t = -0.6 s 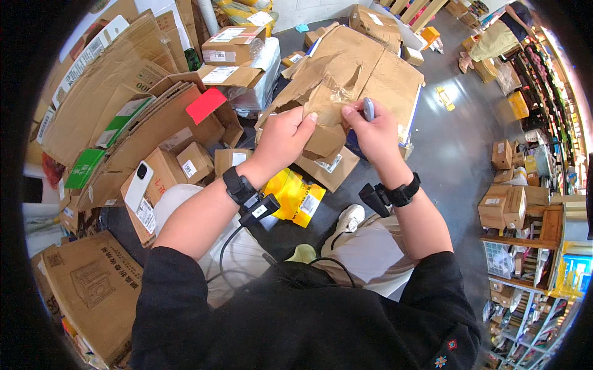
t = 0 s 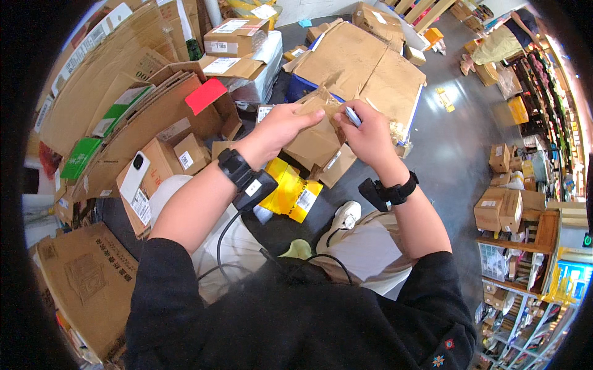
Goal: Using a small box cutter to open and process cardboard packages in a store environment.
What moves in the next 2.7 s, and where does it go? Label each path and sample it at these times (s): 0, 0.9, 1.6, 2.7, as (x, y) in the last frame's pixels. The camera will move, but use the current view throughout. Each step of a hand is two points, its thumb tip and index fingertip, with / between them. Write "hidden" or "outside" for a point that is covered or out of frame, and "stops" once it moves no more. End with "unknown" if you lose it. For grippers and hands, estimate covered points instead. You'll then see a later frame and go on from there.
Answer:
small torn brown cardboard box: (315, 134) (293, 106) (304, 97) (313, 113)
small blue-grey box cutter: (353, 117) (402, 103) (344, 111) hidden
left hand: (319, 113)/(326, 117) (291, 93)/(286, 93) (304, 121)/(298, 117) (318, 137)/(316, 123)
right hand: (338, 114)/(343, 109) (383, 89)/(379, 91) (336, 116)/(347, 95) (316, 129)/(324, 123)

